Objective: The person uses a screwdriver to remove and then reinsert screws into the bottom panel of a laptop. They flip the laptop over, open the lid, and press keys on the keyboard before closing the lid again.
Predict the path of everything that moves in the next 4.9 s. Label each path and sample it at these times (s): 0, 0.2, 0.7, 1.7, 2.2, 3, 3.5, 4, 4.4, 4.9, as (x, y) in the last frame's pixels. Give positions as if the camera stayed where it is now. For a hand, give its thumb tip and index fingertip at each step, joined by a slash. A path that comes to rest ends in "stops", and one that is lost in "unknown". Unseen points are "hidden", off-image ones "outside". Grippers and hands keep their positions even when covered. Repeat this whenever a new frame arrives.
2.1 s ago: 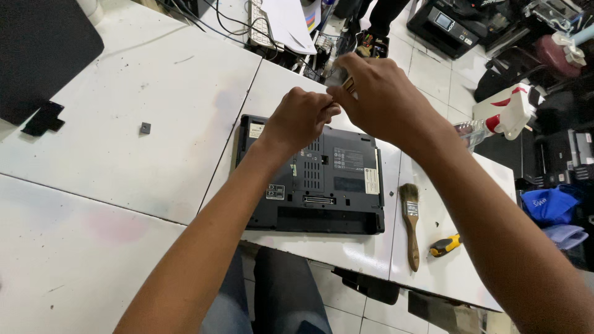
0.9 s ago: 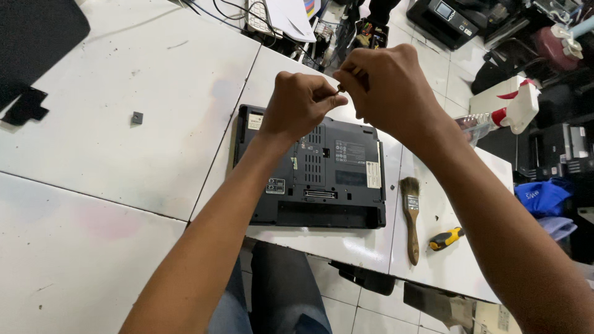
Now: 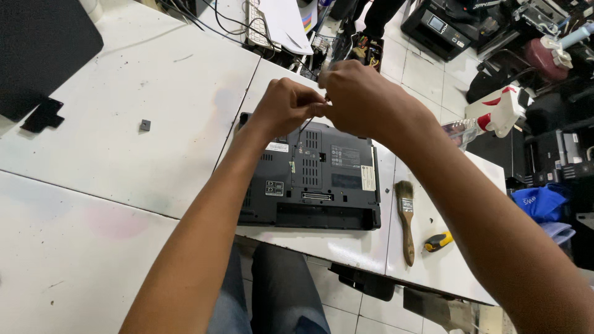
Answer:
long thin screwdriver with yellow-black handle: (326, 99) (325, 108) (348, 104) (345, 105) (349, 104) (337, 120) (357, 103) stops
left hand: (330, 110)/(328, 106) (333, 116)/(328, 111) (279, 128)/(294, 110) (286, 129)/(295, 113) (293, 131)/(289, 121) (295, 126)/(293, 129) (290, 122)/(289, 123) stops
right hand: (313, 115)/(329, 93) (340, 105)/(337, 111) (353, 98)/(352, 101) (351, 101)/(350, 103) (354, 99)/(352, 102) (347, 122)/(334, 118) (368, 101)/(366, 99) stops

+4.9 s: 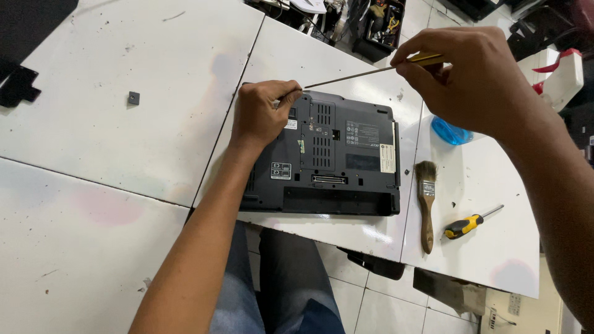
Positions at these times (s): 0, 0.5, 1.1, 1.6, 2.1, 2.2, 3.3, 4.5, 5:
long thin screwdriver with yellow-black handle: (383, 70) (386, 70) (381, 77) (393, 85) (391, 92) (392, 93) (383, 74) (369, 73) (366, 69)
left hand: (301, 92)/(302, 89) (301, 92)/(302, 87) (299, 92)/(299, 93) (302, 97)/(303, 96) (304, 106)/(307, 102) (303, 105)/(306, 102) (296, 96)/(300, 85) (284, 96)/(297, 83) (288, 97)/(299, 87)
right hand: (401, 65)/(398, 63) (401, 65)/(398, 63) (396, 68)/(400, 73) (412, 69)/(409, 88) (402, 99)/(407, 85) (405, 99)/(405, 91) (397, 73)/(396, 69) (381, 70)/(381, 64) (377, 64)/(377, 58)

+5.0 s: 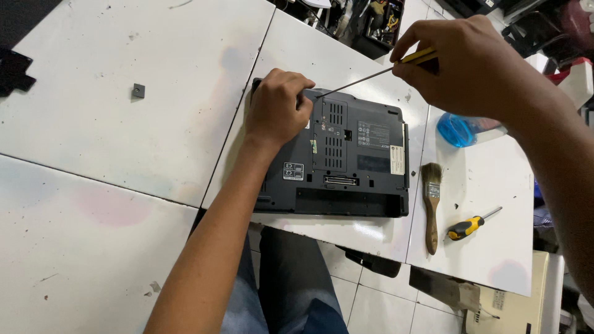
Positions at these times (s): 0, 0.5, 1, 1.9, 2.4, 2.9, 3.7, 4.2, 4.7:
long thin screwdriver with yellow-black handle: (386, 71) (407, 56) (410, 76) (406, 92) (406, 89) (443, 100) (379, 204) (398, 213) (486, 204)
left hand: (300, 95)/(312, 85) (318, 94)/(310, 90) (321, 106)/(307, 102) (327, 116)/(303, 112) (328, 116)/(302, 112) (324, 110)/(303, 108) (327, 119)/(316, 108) (330, 127)/(312, 115) (341, 141)/(333, 130)
right hand: (398, 66)/(398, 60) (423, 53)/(425, 47) (431, 73)/(429, 71) (424, 91)/(425, 87) (425, 88)/(428, 84) (459, 90)/(458, 90) (395, 223)/(379, 200) (418, 236)/(402, 209) (512, 215)/(519, 197)

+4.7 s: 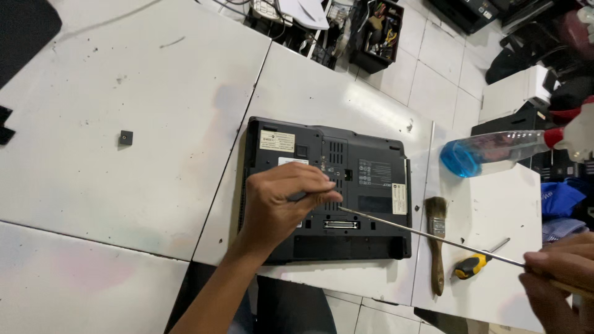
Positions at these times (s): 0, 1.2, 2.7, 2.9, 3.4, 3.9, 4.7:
long thin screwdriver with yellow-black handle: (497, 257) (455, 274) (416, 183) (423, 184) (434, 191) (430, 195) (433, 198)
small black square cover piece: (125, 137) (125, 137) hidden (146, 127) hidden hidden hidden
left hand: (341, 198)/(333, 187) (345, 220)/(340, 225) (130, 137)/(135, 130) (149, 133)/(148, 121) (338, 170)/(339, 166) stops
right hand: (525, 271)/(533, 253) (470, 297)/(472, 275) (433, 191)/(431, 184) (443, 192)/(441, 185) (451, 198)/(448, 192) stops

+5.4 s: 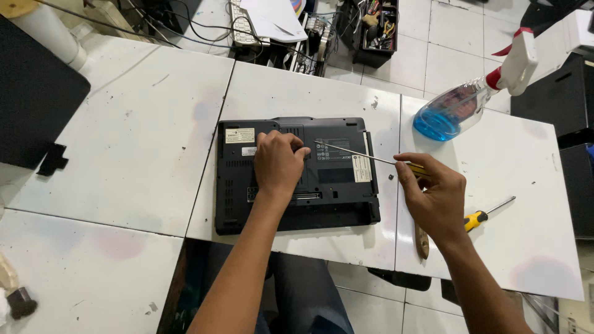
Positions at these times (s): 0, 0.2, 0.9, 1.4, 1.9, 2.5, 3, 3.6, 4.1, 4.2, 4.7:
long thin screwdriver with yellow-black handle: (385, 161) (388, 163) (392, 163) (395, 165) (395, 163) (389, 160) (358, 146) (312, 117) (324, 104) (326, 118) (318, 111)
left hand: (305, 150)/(301, 149) (307, 151)/(304, 150) (299, 148)/(299, 143) (304, 149)/(301, 144) (303, 150)/(300, 147) (298, 147)/(301, 142) (302, 171)/(307, 160) (328, 127)/(318, 127) (331, 122)/(325, 127) (329, 125)/(335, 129) (328, 125)/(314, 137)
right hand: (400, 161)/(396, 155) (403, 162)/(398, 157) (409, 167)/(407, 159) (410, 167)/(408, 159) (411, 165)/(409, 157) (401, 160)/(399, 153) (368, 146)/(362, 138) (303, 96)/(328, 117) (313, 108)/(318, 97) (322, 106)/(321, 104) (312, 106)/(345, 112)

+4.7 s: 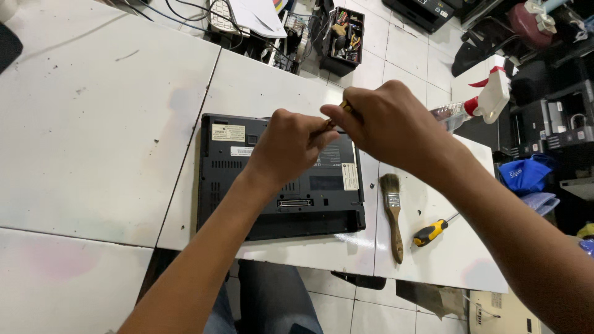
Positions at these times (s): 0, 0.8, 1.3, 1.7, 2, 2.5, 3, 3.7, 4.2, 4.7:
black laptop: (283, 176) (283, 176) (283, 176) (283, 176) (283, 176) (283, 176) (279, 171) (283, 170) (294, 139) (314, 168)
long thin screwdriver with yellow-black handle: (333, 121) (333, 124) (332, 128) (333, 135) (344, 144) (315, 155) (344, 155) (376, 150) (408, 120) (443, 156)
left hand: (334, 134)/(317, 144) (336, 138)/(321, 141) (333, 136)/(314, 152) (337, 147)/(334, 151) (324, 170)/(323, 146) (276, 203)/(270, 154) (248, 244)/(239, 190) (248, 165)/(195, 144) (254, 122)/(213, 101) (239, 178)/(235, 159)
right hand: (328, 114)/(360, 125) (328, 117)/(336, 112) (321, 122)/(355, 133) (355, 136)/(348, 137) (354, 140)/(363, 146) (338, 151)/(339, 166) (340, 176)/(354, 181) (334, 165)/(361, 161) (347, 160)/(377, 142) (369, 169)/(400, 175)

